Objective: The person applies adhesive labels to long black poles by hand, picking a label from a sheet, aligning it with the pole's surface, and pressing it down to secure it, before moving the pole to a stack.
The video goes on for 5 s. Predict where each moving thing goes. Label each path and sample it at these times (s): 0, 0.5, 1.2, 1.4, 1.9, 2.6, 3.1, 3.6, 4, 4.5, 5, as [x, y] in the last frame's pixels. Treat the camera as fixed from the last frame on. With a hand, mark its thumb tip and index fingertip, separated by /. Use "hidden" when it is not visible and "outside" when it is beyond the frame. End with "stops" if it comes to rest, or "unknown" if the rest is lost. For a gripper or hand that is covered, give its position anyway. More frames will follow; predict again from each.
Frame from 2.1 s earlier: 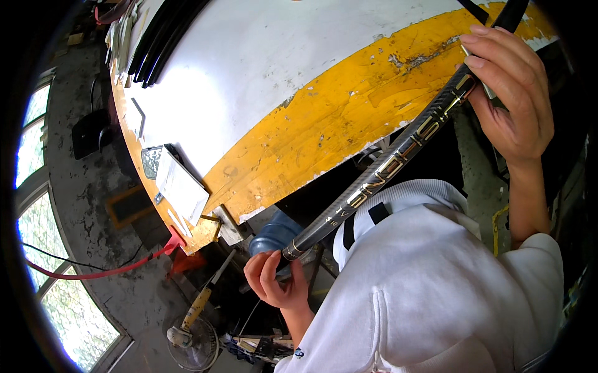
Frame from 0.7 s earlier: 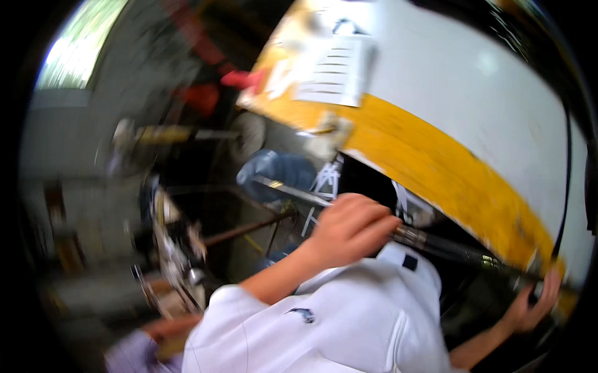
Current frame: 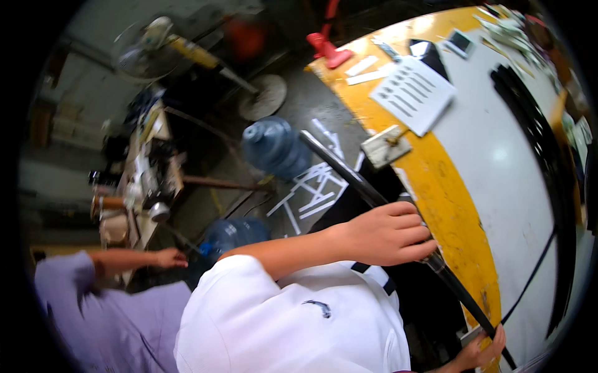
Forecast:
long black pole with gold lettering: [453, 284] [429, 284] [453, 244] [455, 247] [443, 228] [449, 234] stops
white label sheet: [412, 94] [412, 94] [412, 94] [412, 94] [412, 94] [414, 94] [408, 93] [473, 133] [496, 195] [492, 193] [489, 194]
clear label strip with gold text: hidden hidden hidden hidden hidden hidden [416, 69] [487, 107] [504, 174] [497, 173] [494, 173]
left hand: [423, 250]/[433, 241] [381, 303]/[424, 198] [426, 204]/[444, 195] [424, 197]/[441, 188] [410, 180]/[426, 171] [413, 96]/[390, 66] [399, 76]/[388, 74] [461, 96]/[456, 102] [482, 195]/[495, 171] [471, 214]/[492, 209] unknown
right hand: [492, 333]/[501, 327] [478, 338]/[486, 330] [479, 320]/[492, 307] [477, 315]/[489, 307] [468, 300]/[480, 291] [442, 173]/[448, 163] [473, 211]/[476, 207] [503, 200]/[514, 187] [507, 202]/[520, 189] [511, 194]/[518, 185] [509, 197]/[515, 187]

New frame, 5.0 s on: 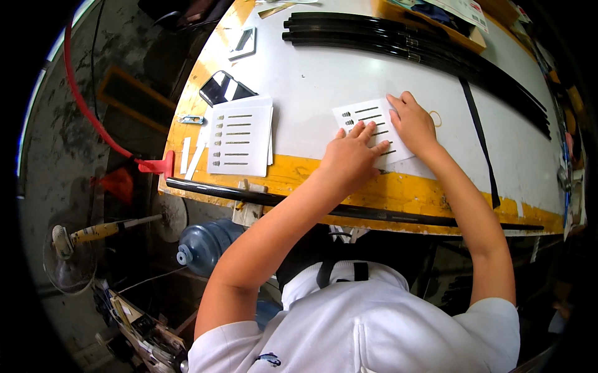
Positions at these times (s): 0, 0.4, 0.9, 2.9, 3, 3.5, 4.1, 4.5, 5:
clear label strip with gold text: [363, 110] [363, 110] [362, 108] [404, 217] stops
right hand: [394, 113]/[392, 100] [394, 104]/[395, 101] [391, 87]/[389, 95] [433, 221]/[449, 216] [429, 218]/[448, 213] [426, 223]/[439, 214] stops

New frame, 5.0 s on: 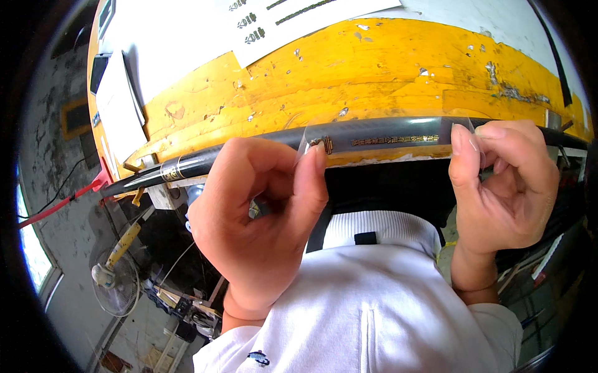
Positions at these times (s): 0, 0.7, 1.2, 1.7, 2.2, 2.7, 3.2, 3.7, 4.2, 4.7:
long black pole with gold lettering: [360, 135] [360, 135] [360, 135] [360, 135] [333, 136] [364, 127] [536, 157] [554, 150] [519, 135] hidden
clear label strip with gold text: [388, 138] [384, 138] [389, 134] [381, 133] [390, 128] [376, 125] [553, 158] [554, 178] [500, 159] hidden
left hand: [315, 150]/[292, 174] [313, 154]/[290, 175] [313, 150]/[297, 170] [250, 149]/[241, 164] [233, 163]/[229, 151] [245, 169]/[226, 143] [383, 277]/[373, 247] [395, 267]/[382, 254] [376, 270]/[364, 249] [330, 277]/[311, 291]
right hand: [459, 135]/[488, 116] [456, 137]/[472, 127] [459, 132]/[478, 114] [460, 129]/[481, 109] [383, 174]/[364, 119] [498, 154]/[505, 107] unknown

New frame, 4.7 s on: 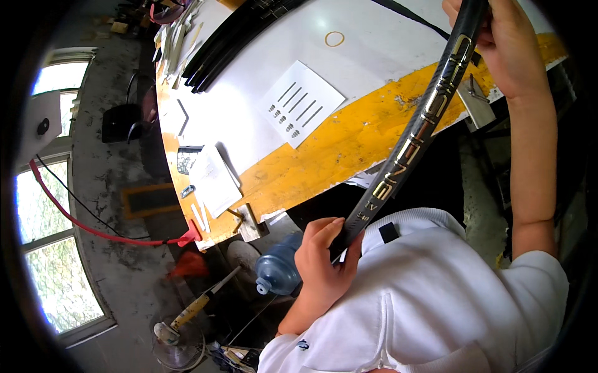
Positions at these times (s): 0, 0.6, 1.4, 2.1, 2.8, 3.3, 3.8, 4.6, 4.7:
long black pole with gold lettering: [432, 110] [418, 110] [426, 108] [430, 90] [428, 90] [531, 106] [585, 181] [574, 179] [575, 174]
left hand: [355, 233]/[338, 223] [355, 235]/[332, 221] [359, 232]/[337, 217] [363, 231]/[342, 215] [377, 224]/[370, 211] [414, 232]/[416, 193] [451, 214]/[466, 184] [331, 232]/[323, 228] [324, 234]/[316, 230]

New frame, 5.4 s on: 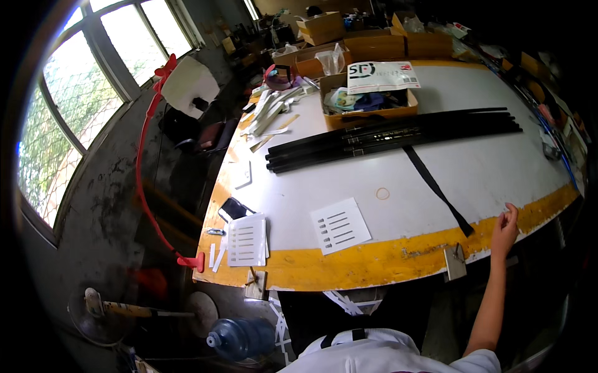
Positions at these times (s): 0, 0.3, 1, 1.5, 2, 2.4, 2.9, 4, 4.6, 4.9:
left hand: [287, 362]/[282, 363] [301, 355]/[297, 357] [321, 336]/[309, 349] stops
right hand: [503, 214]/[507, 204] [505, 196]/[510, 189] [487, 211]/[490, 203] [486, 210]/[488, 205] [487, 209]/[488, 205] [489, 208]/[489, 205] [488, 208]/[490, 205] [411, 184]/[406, 157] [368, 185]/[365, 166] [372, 183]/[369, 165]

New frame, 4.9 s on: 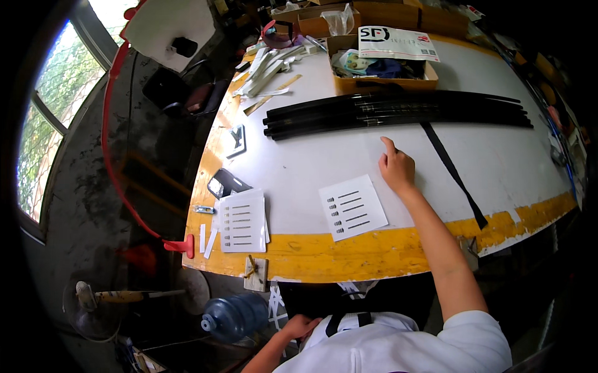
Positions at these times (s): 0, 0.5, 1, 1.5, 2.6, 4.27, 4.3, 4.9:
right hand: [386, 158]/[384, 138] [388, 154]/[387, 143] [386, 157]/[384, 147] [385, 156]/[385, 135] [387, 157]/[386, 135] [380, 145]/[377, 121] stops

